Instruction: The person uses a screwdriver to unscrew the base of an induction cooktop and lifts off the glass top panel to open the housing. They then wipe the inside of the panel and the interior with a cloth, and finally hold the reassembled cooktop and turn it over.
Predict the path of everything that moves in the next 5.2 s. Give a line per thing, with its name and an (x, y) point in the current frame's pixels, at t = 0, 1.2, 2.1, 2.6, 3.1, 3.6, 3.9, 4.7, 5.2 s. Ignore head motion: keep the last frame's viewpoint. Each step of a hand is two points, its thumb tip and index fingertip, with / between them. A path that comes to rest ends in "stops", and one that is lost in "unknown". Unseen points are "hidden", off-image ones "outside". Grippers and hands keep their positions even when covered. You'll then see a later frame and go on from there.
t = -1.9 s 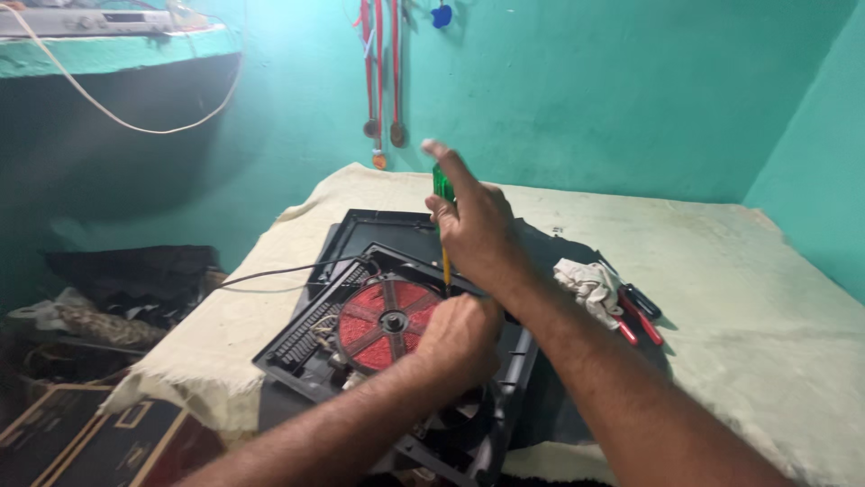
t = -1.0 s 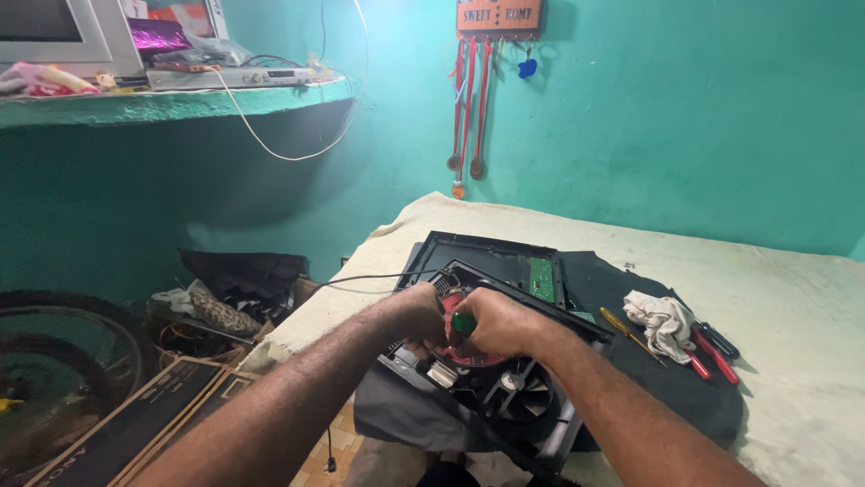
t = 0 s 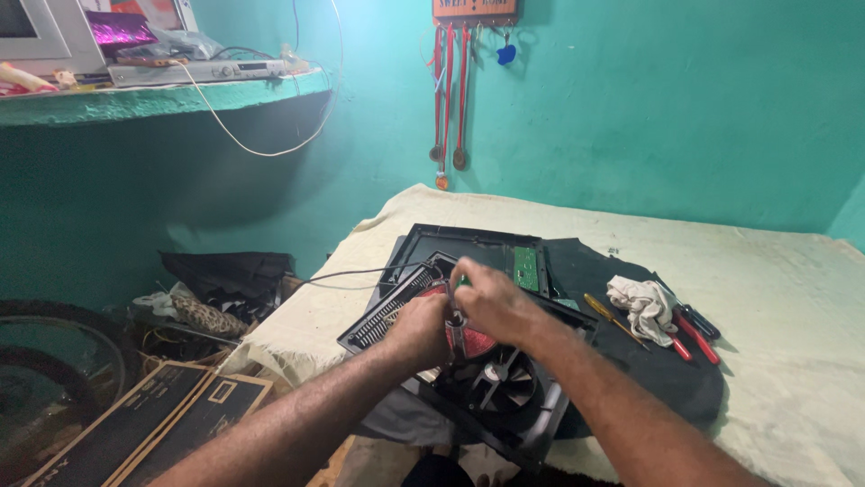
green-handled screwdriver: hidden (452, 271) (445, 278) (445, 277) (442, 279) (441, 282) (441, 283) (437, 284) (422, 287)
induction cooktop base with copper coil: (466, 354) (465, 354) (463, 353) (464, 353) (463, 355) (461, 356) (462, 355) (454, 351) (447, 353)
left hand: (453, 344)/(457, 315) (443, 363)/(446, 354) (441, 360)/(447, 353) (450, 361)/(447, 355) (448, 361)/(450, 355) (450, 363)/(445, 356) (453, 363)/(444, 363) (446, 364)/(437, 362) (435, 365)/(432, 352)
right hand: (462, 295)/(453, 286) (434, 225)/(439, 217) (432, 238)/(428, 215) (425, 253)/(421, 207) (421, 246)/(418, 210) (419, 257)/(411, 206) (425, 239)/(404, 198) (407, 239)/(403, 214) (386, 253)/(389, 228)

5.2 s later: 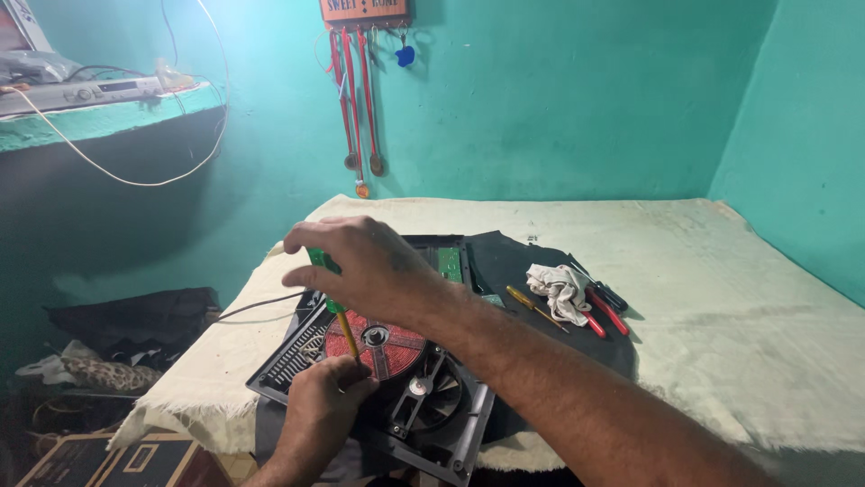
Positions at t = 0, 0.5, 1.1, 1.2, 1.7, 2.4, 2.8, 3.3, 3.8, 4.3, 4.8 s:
green-handled screwdriver: (337, 308) (346, 301) (347, 301) (346, 302) (351, 302) (356, 300) (353, 305) (353, 304) (348, 308) (327, 284) (347, 309)
left hand: (372, 382)/(367, 370) (375, 379)/(368, 372) (381, 373)/(375, 362) (380, 372)/(376, 362) (383, 365)/(380, 355) (388, 342)/(382, 341) (385, 345)/(383, 338) (380, 333)/(378, 334) (371, 336)/(381, 335) (387, 316)/(396, 327) (392, 312)/(395, 331)
right hand: (290, 279)/(292, 252) (303, 265)/(306, 233) (302, 266)/(313, 234) (306, 265)/(314, 238) (321, 274)/(333, 242) (316, 269)/(318, 223) (316, 269)/(305, 249) (314, 262)/(293, 242) (298, 270)/(280, 244) (287, 289)/(288, 251) (306, 285)/(311, 252)

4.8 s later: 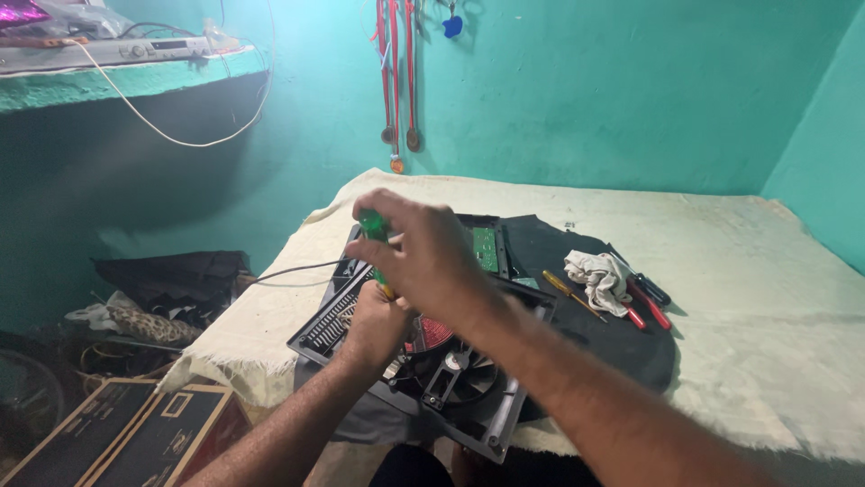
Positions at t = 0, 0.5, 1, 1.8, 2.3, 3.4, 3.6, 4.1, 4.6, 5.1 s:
left hand: (426, 289)/(427, 307) (430, 293)/(422, 313) (433, 295)/(421, 315) (436, 298)/(429, 316) (434, 300)/(418, 322) (437, 307)/(408, 319) (437, 312)/(407, 323) (434, 311)/(402, 319) (436, 316)/(401, 318) (395, 340)/(422, 304)
right hand: (348, 253)/(354, 222) (353, 244)/(339, 230) (354, 238)/(331, 222) (359, 238)/(359, 222) (351, 240)/(336, 216) (339, 244)/(323, 200) (349, 248)/(340, 226) (355, 236)/(340, 210) (363, 237)/(346, 208) (369, 249)/(359, 207)

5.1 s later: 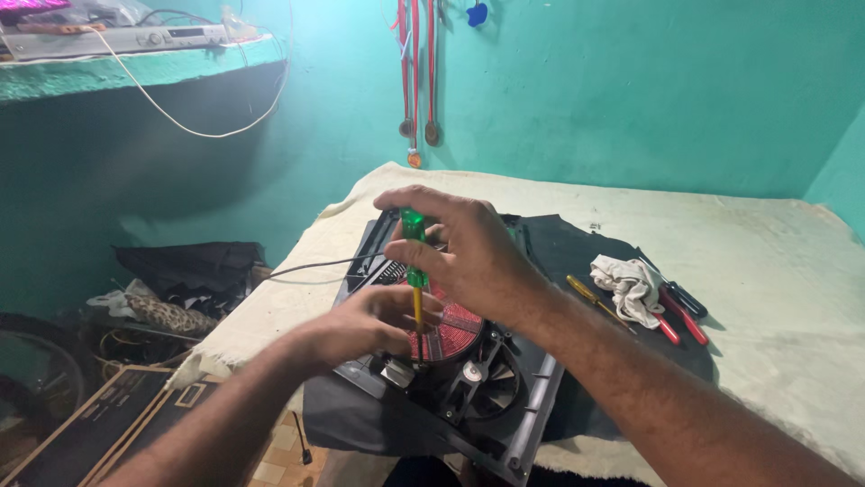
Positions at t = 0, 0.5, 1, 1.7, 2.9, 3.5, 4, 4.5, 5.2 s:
green-handled screwdriver: (418, 287) (406, 287) (410, 287) (413, 291) (415, 292) (420, 294) (404, 291) (414, 290) (405, 298)
left hand: (409, 345)/(439, 307) (426, 323)/(437, 320) (434, 322)/(435, 327) (431, 324)/(442, 326) (435, 332)/(447, 336) (432, 334)/(443, 341) (410, 372)/(413, 363) stops
right hand: (385, 251)/(375, 205) (375, 247)/(374, 214) (381, 244)/(362, 219) (383, 248)/(387, 212) (381, 239)/(386, 194) (390, 242)/(400, 209) (386, 251)/(357, 219) (387, 255)/(394, 213) (380, 255)/(358, 238)

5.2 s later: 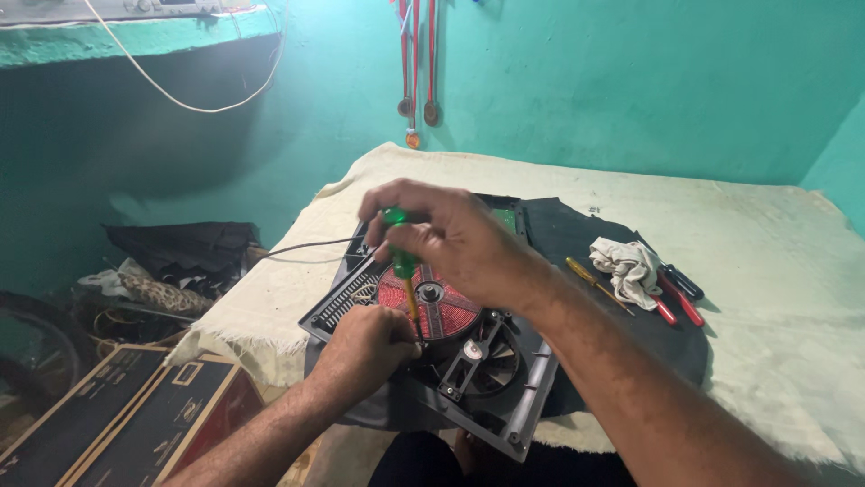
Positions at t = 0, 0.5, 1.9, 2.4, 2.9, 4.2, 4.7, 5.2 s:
green-handled screwdriver: (407, 277) (405, 269) (491, 260) (545, 302) (506, 279) (544, 312) (540, 314) (492, 262)
left hand: (413, 354)/(411, 346) (413, 351)/(410, 346) (364, 296)/(376, 279) (356, 304)/(374, 288) (354, 310)/(370, 293) (385, 297)/(376, 299) (387, 304)/(373, 299) (380, 295)/(378, 290)
right hand: (383, 233)/(360, 216) (376, 227)/(364, 181) (482, 281)/(489, 284) (491, 300)/(485, 291) (490, 302)/(486, 294) (482, 298)/(482, 296) (478, 302)/(485, 297) (474, 279)/(475, 280)

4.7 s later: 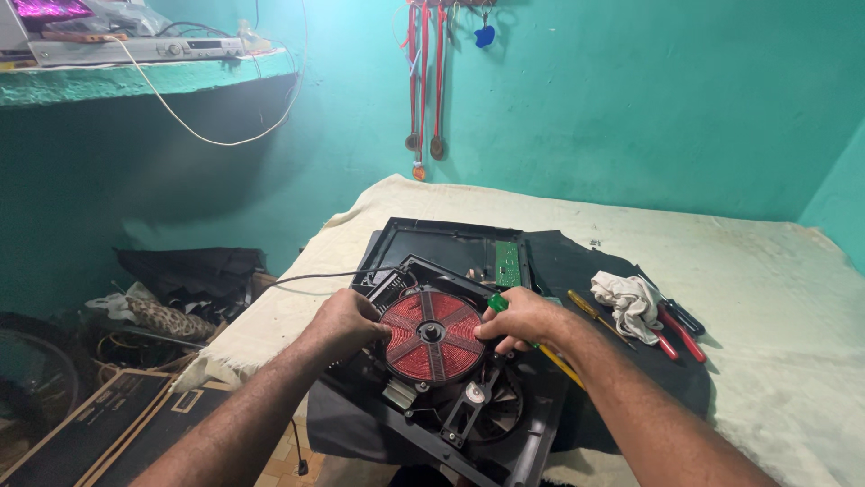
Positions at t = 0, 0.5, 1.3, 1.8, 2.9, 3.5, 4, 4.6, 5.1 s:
green-handled screwdriver: (543, 346) (495, 293) (546, 350) (545, 355) (550, 356) (554, 310) (475, 280) (458, 321) (459, 312)
induction cooktop base with copper coil: (441, 371) (443, 372) (441, 376) (436, 378) (439, 377) (441, 372) (442, 375) (435, 345) (424, 344)
left hand: (390, 333)/(377, 328) (384, 324)/(382, 319) (413, 293)/(411, 293) (422, 294)/(412, 296) (410, 299)/(425, 291) (384, 303)/(398, 303) (383, 316)/(391, 312) (410, 330)/(426, 334) (399, 344)/(411, 340)
right hand: (481, 332)/(488, 328) (477, 309)/(478, 310) (492, 326)/(494, 331) (487, 329)/(486, 333) (492, 342)/(487, 332) (500, 281)/(496, 282) (470, 299)/(468, 300) (470, 329)/(458, 324) (462, 331)/(452, 325)

